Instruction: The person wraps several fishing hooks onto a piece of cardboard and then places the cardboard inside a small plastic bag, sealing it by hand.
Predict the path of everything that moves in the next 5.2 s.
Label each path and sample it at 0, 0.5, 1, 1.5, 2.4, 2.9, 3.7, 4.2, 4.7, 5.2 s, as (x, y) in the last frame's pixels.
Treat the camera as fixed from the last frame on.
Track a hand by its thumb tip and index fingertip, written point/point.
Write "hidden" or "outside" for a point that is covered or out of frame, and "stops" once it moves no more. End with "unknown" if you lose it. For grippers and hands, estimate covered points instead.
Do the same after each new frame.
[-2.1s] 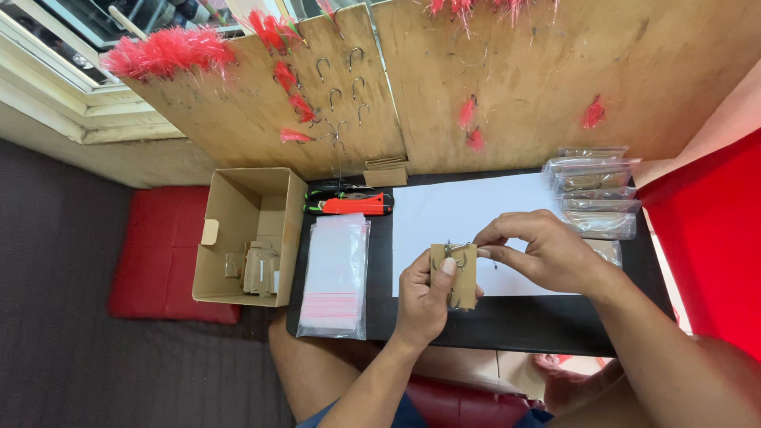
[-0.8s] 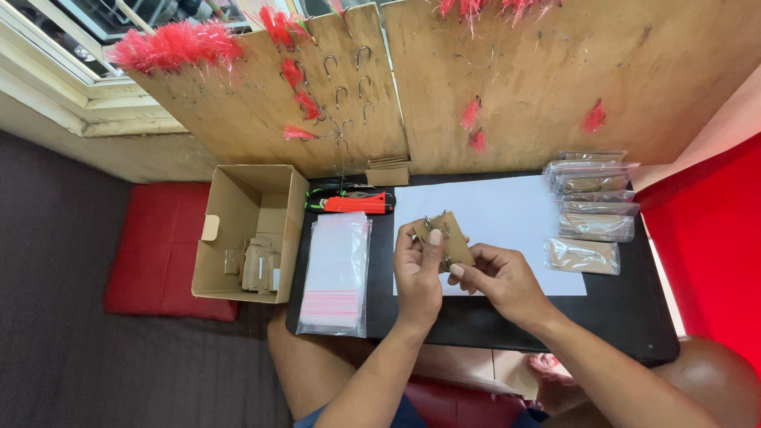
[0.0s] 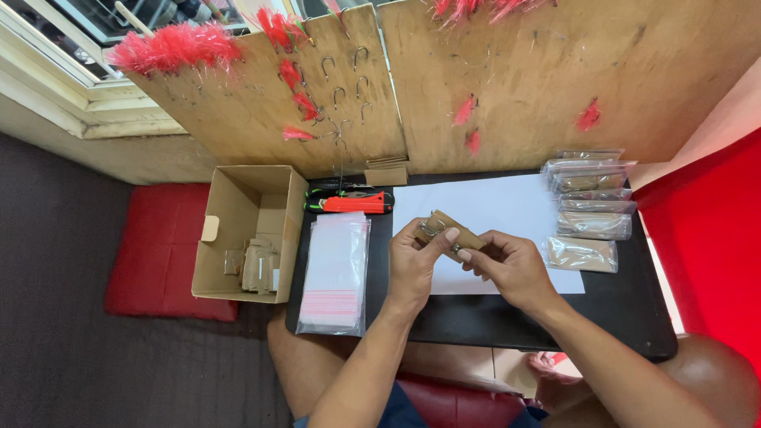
left hand: (454, 232)/(448, 227) (452, 229)/(445, 226) (455, 223)/(451, 222) (446, 227)/(448, 225) (444, 224)/(443, 212) (465, 275)/(460, 239) (467, 277)/(460, 239) (471, 280)/(462, 238) (474, 284)/(461, 240) (473, 287)/(457, 230)
right hand: (463, 254)/(466, 256) (470, 246)/(474, 246) (473, 238)/(480, 237) (471, 236)/(480, 238) (478, 226)/(478, 228) (473, 239)/(479, 233) (470, 244)/(466, 235) (468, 259)/(466, 233) (467, 263)/(462, 237) (462, 266)/(469, 223)

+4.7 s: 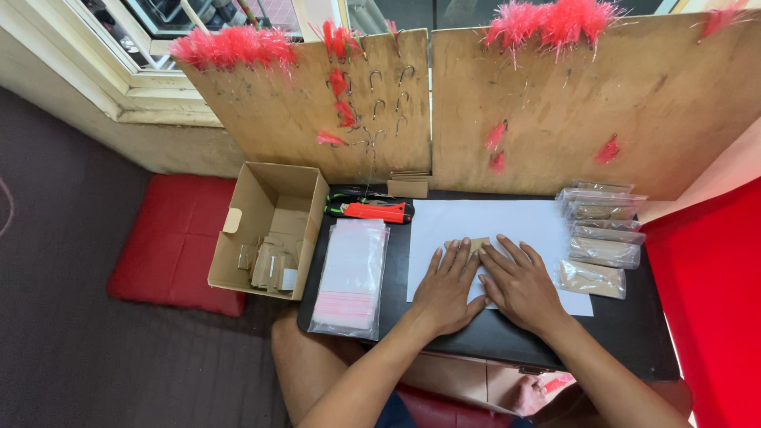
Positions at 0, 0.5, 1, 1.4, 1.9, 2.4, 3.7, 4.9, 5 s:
small clear zip bag: (351, 271) (351, 271) (351, 271) (351, 271) (351, 271) (362, 256) (403, 237) (469, 218) (476, 220)
left hand: (489, 297)/(477, 255) (488, 300)/(476, 244) (414, 257)/(391, 220) (385, 261)/(368, 240) (355, 236)/(361, 228) (362, 231)/(364, 226) (372, 243)/(364, 242) (423, 214)/(414, 202) (427, 213)/(407, 196)
right hand: (480, 278)/(477, 252) (476, 279)/(486, 239) (487, 268)/(494, 235) (485, 270)/(491, 241) (488, 269)/(492, 245) (485, 269)/(490, 243) (485, 270)/(490, 243) (497, 232)/(494, 232) (499, 230)/(498, 232)

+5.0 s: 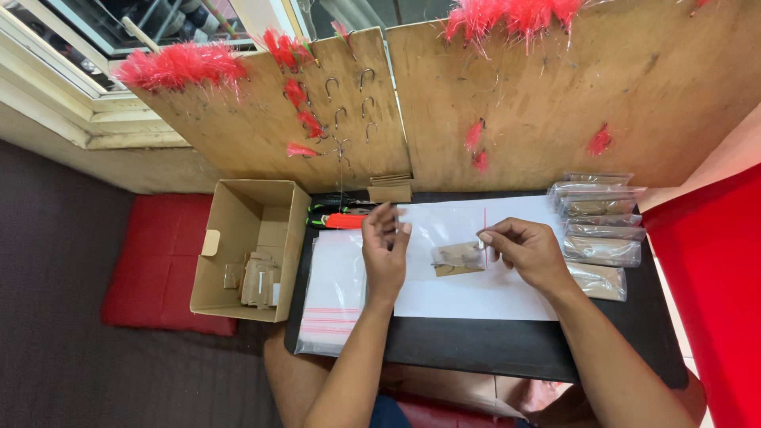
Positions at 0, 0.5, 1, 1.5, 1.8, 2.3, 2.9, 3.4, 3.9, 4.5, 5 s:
small clear zip bag: (449, 238) (484, 231) (477, 242) (483, 216) (492, 219) (484, 224) (466, 248) (478, 230) (475, 218) (481, 254) (481, 257)
left hand: (406, 224)/(385, 207) (490, 253)/(467, 260) (479, 258)/(465, 256) (463, 251)/(464, 247) (475, 251)/(470, 248) (474, 255)/(471, 252) (469, 252)/(463, 253) (468, 245)/(468, 257) (466, 243)/(462, 255) (482, 245)/(481, 259) (483, 248)/(481, 262)
right hand: (485, 236)/(484, 238) (478, 249)/(483, 257) (468, 260)/(485, 270) (466, 262)/(472, 261) (468, 259)/(476, 262) (469, 264)/(478, 265) (474, 250)/(476, 266) (475, 251)/(472, 254) (474, 247)/(473, 251) (486, 244)/(484, 258) (484, 240)/(484, 262)

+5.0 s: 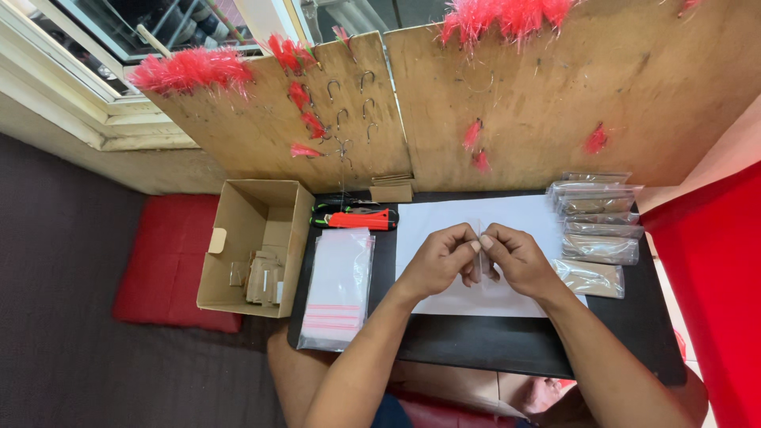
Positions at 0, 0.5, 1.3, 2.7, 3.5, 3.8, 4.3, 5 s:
small clear zip bag: (479, 254) (484, 261) (475, 242) (488, 225) (480, 279) (479, 271) (472, 277) (393, 274)
left hand: (480, 245)/(478, 258) (482, 245)/(480, 259) (463, 254)/(458, 265) (475, 265)/(470, 281) (472, 289)/(473, 243) (463, 291)/(459, 234) (496, 298)/(476, 246) (368, 266)/(396, 229)
right hand: (481, 237)/(482, 259) (477, 242)/(483, 262) (479, 243)/(487, 252) (499, 229)/(499, 217) (467, 263)/(466, 257) (474, 260)/(466, 243) (475, 273)/(467, 254) (461, 264)/(459, 237)

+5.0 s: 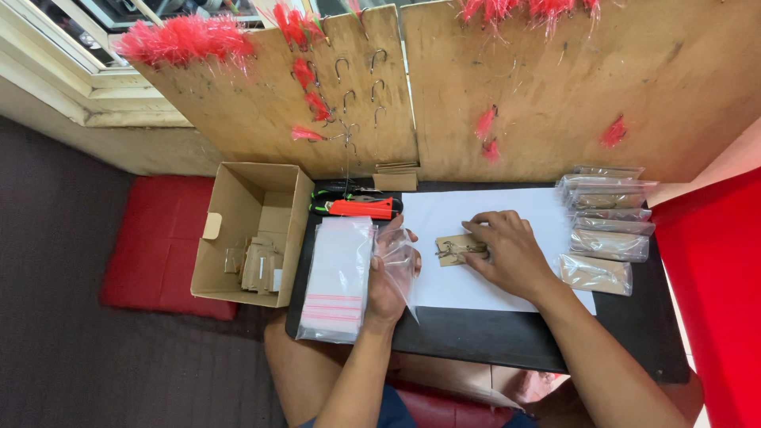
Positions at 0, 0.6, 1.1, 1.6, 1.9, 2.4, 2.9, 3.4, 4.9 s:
cardboard piece with fishing hooks: (461, 248) (452, 254) (452, 255) (459, 238) (472, 226) (456, 247) (464, 251) (468, 253) (470, 271)
small clear zip bag: (397, 264) (403, 270) (404, 271) (415, 274) (442, 269) (457, 272) (461, 276) (468, 276) (463, 282)
left hand: (372, 256)/(401, 218) (375, 261)/(406, 219) (382, 267)/(408, 219) (413, 279)/(417, 225) (470, 288)/(429, 220) (481, 279)/(438, 217) (483, 280)/(446, 215) (481, 274)/(445, 214) (449, 249)/(437, 220)
right hand: (466, 255)/(465, 228) (465, 251)/(463, 235) (474, 251)/(468, 243) (481, 242)/(485, 237) (484, 223)/(496, 225) (460, 241)/(477, 251) (465, 244)/(479, 255) (465, 244)/(477, 256) (472, 269)/(482, 275)

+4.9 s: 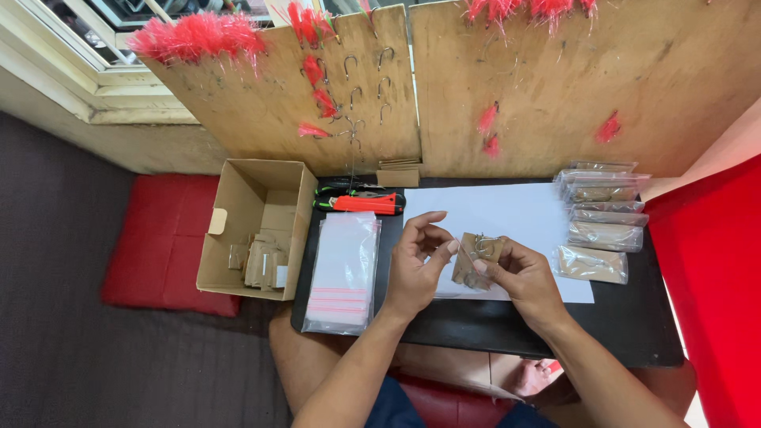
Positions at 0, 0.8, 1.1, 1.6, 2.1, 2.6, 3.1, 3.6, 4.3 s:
cardboard piece with fishing hooks: (478, 260) (471, 262) (469, 267) (474, 271) (477, 277) (478, 272) (483, 281) stops
small clear zip bag: (468, 273) (457, 277) (457, 281) (460, 286) (460, 293) (462, 290) (466, 299) stops
left hand: (455, 243)/(443, 214) (454, 239)/(443, 214) (456, 240)/(445, 215) (460, 244)/(449, 218) (462, 249)/(453, 222) (463, 247)/(465, 245) (467, 253)/(466, 258) (467, 254)/(470, 257) (470, 250)/(472, 251)
right hand: (476, 263)/(486, 268) (470, 265)/(482, 272) (464, 268)/(469, 272) (473, 276)/(473, 275) (477, 283)/(472, 279) (477, 276)/(479, 278) (480, 284)/(479, 285) (482, 286)/(482, 289) (481, 282)/(497, 293)

